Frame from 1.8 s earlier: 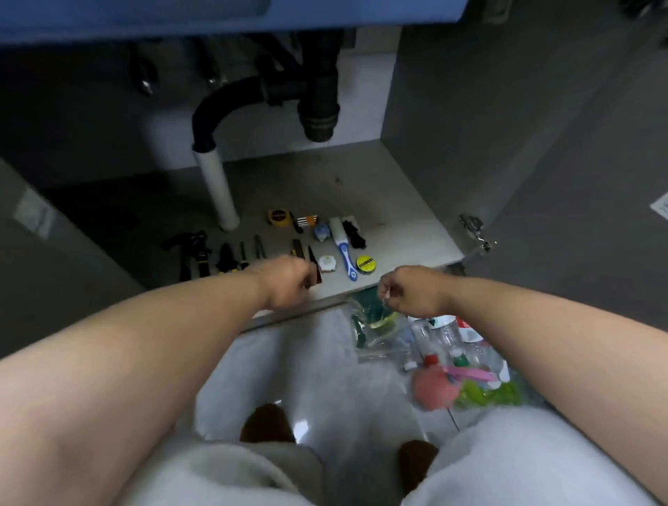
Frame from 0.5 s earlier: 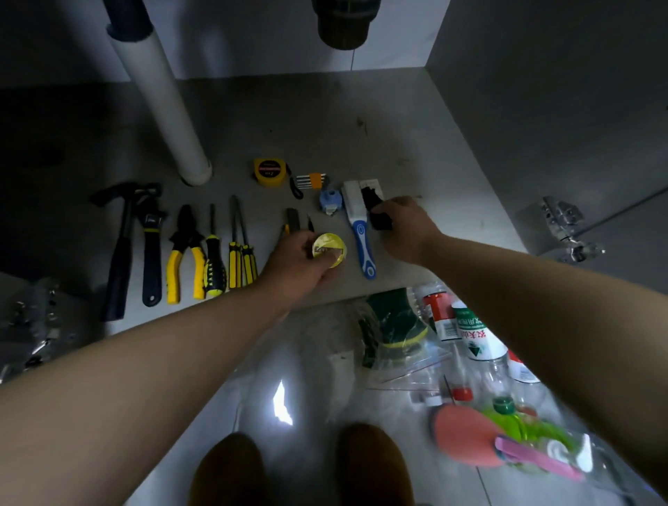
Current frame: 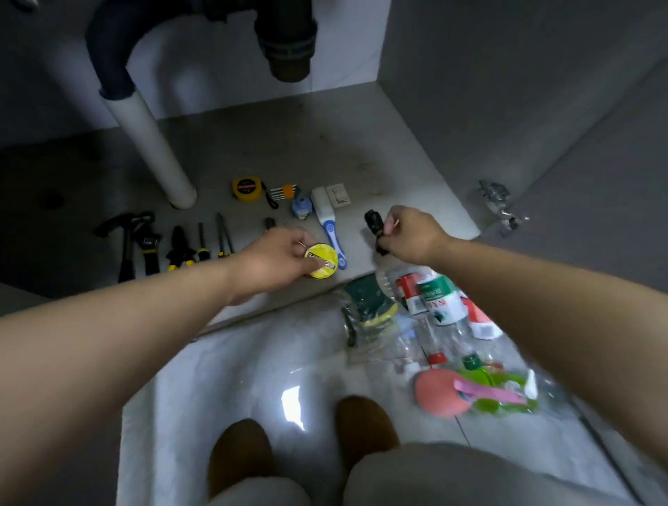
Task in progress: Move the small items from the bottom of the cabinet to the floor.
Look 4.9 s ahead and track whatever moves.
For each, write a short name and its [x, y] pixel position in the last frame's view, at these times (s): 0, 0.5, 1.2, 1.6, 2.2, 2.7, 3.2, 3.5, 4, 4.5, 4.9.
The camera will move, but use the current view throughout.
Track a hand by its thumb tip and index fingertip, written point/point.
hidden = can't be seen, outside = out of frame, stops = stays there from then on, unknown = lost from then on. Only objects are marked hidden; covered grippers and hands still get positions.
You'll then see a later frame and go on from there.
round yellow-labelled tape roll: [322, 261] [531, 341] [506, 395] [503, 464] [470, 451] [464, 440] stops
small black bundle: [376, 228] [556, 423] [513, 426] [497, 428] stops
blue and white brush: [329, 226] [329, 226] [329, 226] [329, 226] [329, 226] [329, 226] [327, 222] [325, 224] [243, 214] [282, 322] [323, 303]
white plastic fitting: [312, 248] [312, 248] [312, 248] [312, 248] [312, 248] [312, 248] [312, 248] [312, 248] [309, 248] [351, 277] [379, 307]
left hand: [323, 263]/[323, 258] [541, 354]/[550, 349] [523, 406]/[521, 391] [502, 383]/[504, 378] [382, 345]/[393, 347] [285, 279]/[296, 280] [283, 262]/[295, 259] [296, 256]/[301, 248] [260, 230]/[269, 233] [284, 345]/[292, 342] [335, 322]/[339, 330]
right hand: [383, 240]/[387, 234] [581, 455]/[578, 445] [541, 419]/[521, 435] [519, 479]/[526, 477] [482, 477]/[483, 483] [390, 305]/[380, 304] [329, 256]/[344, 246] [334, 256]/[337, 261] [307, 247]/[305, 222] [343, 286]/[345, 270] [374, 324]/[375, 301]

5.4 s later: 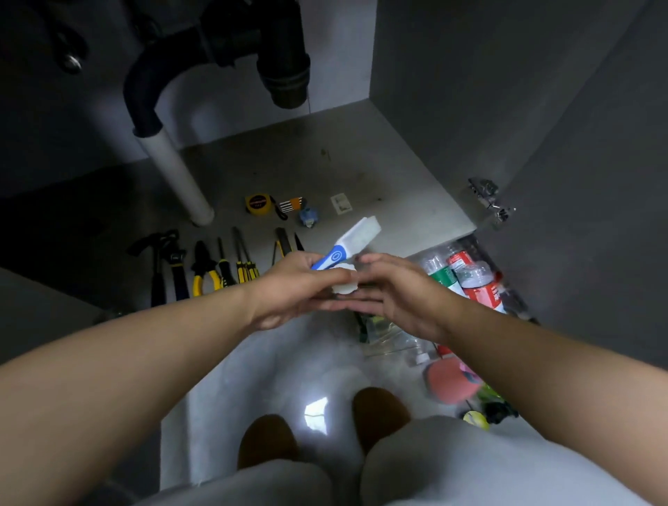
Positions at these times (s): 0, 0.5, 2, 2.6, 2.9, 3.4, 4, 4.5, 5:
blue and white brush: [338, 252] [465, 215] [555, 436] [443, 402] stops
white plastic fitting: [344, 280] [395, 289] [356, 347] [336, 325] [328, 311] stops
blue plastic fitting: [308, 217] [308, 217] [308, 217] [308, 217] [308, 217] [316, 227] [333, 240] [359, 326] [331, 356]
hex key set in orange holder: [292, 204] [292, 204] [292, 204] [292, 204] [292, 204] [299, 203] [306, 203] [304, 275] [281, 363]
left hand: [359, 273]/[363, 274] [414, 296]/[402, 287] [365, 344]/[360, 343] [336, 336]/[328, 341] [316, 258]/[320, 263] [294, 219]/[296, 187] [302, 205]/[298, 208] [306, 278]/[297, 283] [284, 361]/[279, 369]
right hand: [353, 273]/[344, 265] [451, 213]/[451, 215] [449, 429]/[447, 438] [371, 325]/[363, 329] [340, 249]/[334, 236] [320, 228]/[311, 210] [331, 234]/[336, 233] [365, 319]/[361, 321] [330, 348]/[334, 345]

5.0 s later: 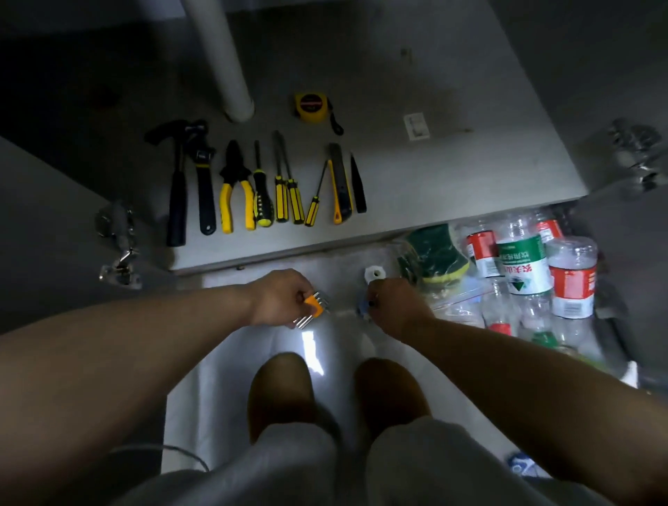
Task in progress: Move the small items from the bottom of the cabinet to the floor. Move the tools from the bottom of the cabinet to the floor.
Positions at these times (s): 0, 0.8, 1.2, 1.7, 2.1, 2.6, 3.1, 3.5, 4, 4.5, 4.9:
blue plastic fitting: [364, 309] [378, 294] [385, 286] stops
hex key set in orange holder: [311, 308] [331, 295] [398, 345] [429, 339] stops
yellow tape measure: [311, 105] [311, 105] [311, 105] [311, 105] [311, 105] [311, 105] [320, 116] [327, 125] [338, 311] [342, 319] [379, 332]
black tester pen: [357, 185] [357, 185] [357, 185] [357, 185] [357, 185] [357, 185] [364, 166] [377, 269] [355, 282] stops
left hand: [316, 308]/[309, 315] [331, 302]/[332, 289] [348, 299]/[352, 295] [339, 286]/[345, 287] [343, 248]/[354, 256] [297, 150]/[309, 111] [312, 131]/[317, 88] [329, 137]/[336, 107] [354, 308]/[350, 290] [360, 310]/[348, 311] [345, 326]/[350, 323]
right hand: [368, 302]/[371, 299] [358, 274]/[355, 280] [415, 345]/[414, 349] [431, 361]/[438, 354] [376, 287]/[371, 290] [363, 175]/[366, 168] [366, 176]/[375, 177] [372, 261]/[379, 268] [353, 301]/[360, 286] [350, 326]/[356, 292] [371, 337]/[382, 316]

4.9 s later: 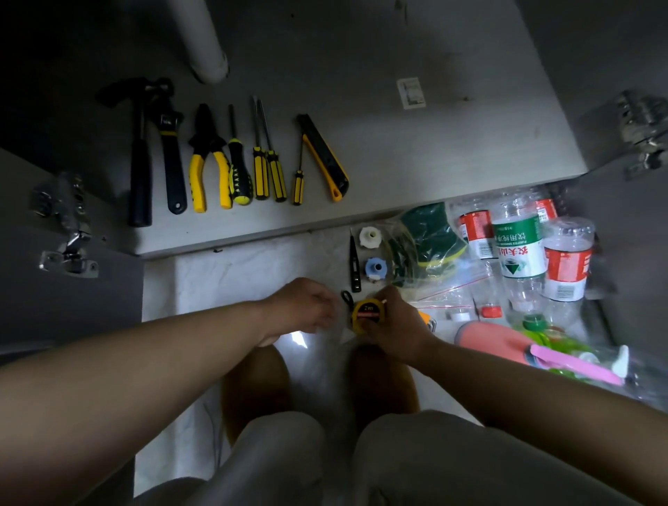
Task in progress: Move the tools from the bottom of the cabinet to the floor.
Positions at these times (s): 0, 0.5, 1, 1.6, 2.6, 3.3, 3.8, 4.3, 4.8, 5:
yellow and black utility knife: [323, 158] [323, 158] [310, 145] [346, 229] [327, 299] [261, 336] stops
black-handled claw hammer: [140, 153] [140, 153] [137, 136] [148, 182] [282, 300] [288, 309] stops
adjustable wrench: [171, 159] [171, 159] [171, 159] [171, 159] [171, 159] [171, 159] [171, 164] [185, 241] [254, 328] [262, 321]
small yellow screwdriver: [299, 175] [299, 175] [299, 175] [299, 175] [299, 175] [295, 180] [310, 180] [305, 295] [304, 302] [302, 314]
left hand: [333, 311]/[339, 308] [296, 235]/[300, 239] [154, 186]/[130, 163] [180, 226]/[169, 210] [291, 319]/[286, 315] [175, 194]/[161, 164] [183, 197]/[163, 191] [196, 287]/[196, 284] [258, 356]/[259, 354] [261, 349]/[264, 344]
right hand: [361, 322]/[373, 300] [369, 332]/[388, 291] [319, 185]/[323, 158] [350, 239]/[362, 241] [338, 305]/[356, 275] [308, 196]/[296, 177] [318, 218]/[311, 206] [320, 312]/[316, 302] [316, 314]/[317, 305] [322, 316]/[322, 304]

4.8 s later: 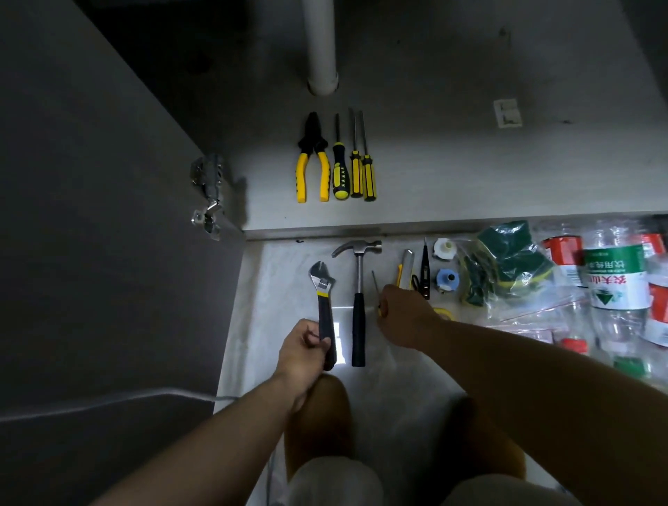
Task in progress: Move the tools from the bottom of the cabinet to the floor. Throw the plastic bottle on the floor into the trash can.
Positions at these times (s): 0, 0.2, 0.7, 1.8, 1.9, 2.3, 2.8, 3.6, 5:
yellow-handled pliers: [312, 157] [312, 157] [312, 157] [308, 235] [319, 275] [298, 301] hidden hidden [374, 357]
yellow striped screwdriver: [368, 166] [368, 166] [368, 166] [392, 269] [389, 302] [382, 299] [388, 320] [391, 329] [391, 329]
yellow striped screwdriver: [356, 163] [356, 163] [356, 163] [356, 163] [356, 163] [356, 163] [356, 163] [357, 205] [356, 347]
screwdriver with thick black grip: [340, 163] [340, 163] [340, 163] [340, 163] [340, 163] [340, 163] [340, 163] [325, 223] [307, 313]
clear bag of green sponges: [508, 265] [508, 265] [508, 265] [508, 265] [508, 265] [508, 265] [508, 265] [508, 265] [525, 278]
left hand: [323, 342]/[326, 339] [327, 336]/[330, 332] [318, 212]/[308, 200] [328, 265]/[294, 255] [333, 305]/[305, 294] [319, 321]/[292, 318] [315, 260]/[300, 249] [323, 254]/[322, 233] [430, 301]/[435, 288]
right hand: [385, 312]/[385, 304] [389, 315]/[390, 305] [381, 217]/[383, 209] [398, 306]/[402, 300] [395, 332]/[398, 327] [385, 322]/[386, 309] [392, 308]/[392, 309] [374, 214]/[373, 195] [505, 250]/[508, 259]

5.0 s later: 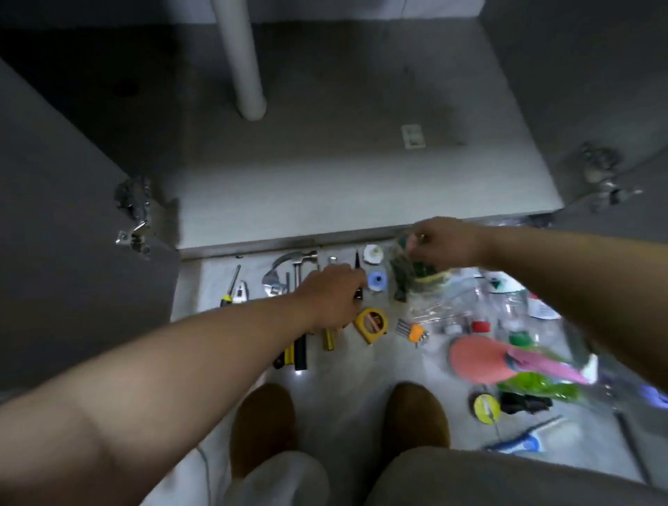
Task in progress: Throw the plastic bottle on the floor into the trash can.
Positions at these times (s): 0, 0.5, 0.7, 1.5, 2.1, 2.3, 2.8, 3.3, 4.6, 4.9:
green-capped plastic bottle: [506, 285] [506, 285] [506, 285] [531, 231] [459, 223] [480, 204] outside outside outside outside
red-capped plastic bottle: [543, 307] [543, 307] [543, 307] [543, 307] [543, 274] [562, 248] outside hidden hidden hidden
clear bag of green sponges: [417, 269] [451, 251] [422, 253] [436, 284] [436, 284] [436, 284] [436, 284] hidden hidden hidden
left hand: [359, 299]/[364, 288] [425, 301]/[478, 274] [398, 303]/[443, 280] [575, 265]/[541, 227] [486, 250]/[462, 225] [511, 236]/[484, 206] outside unknown
right hand: [413, 250]/[417, 258] [524, 292]/[548, 280] [496, 291]/[533, 272] [575, 241]/[547, 258] [528, 295]/[567, 282] [540, 268]/[574, 254] outside unknown

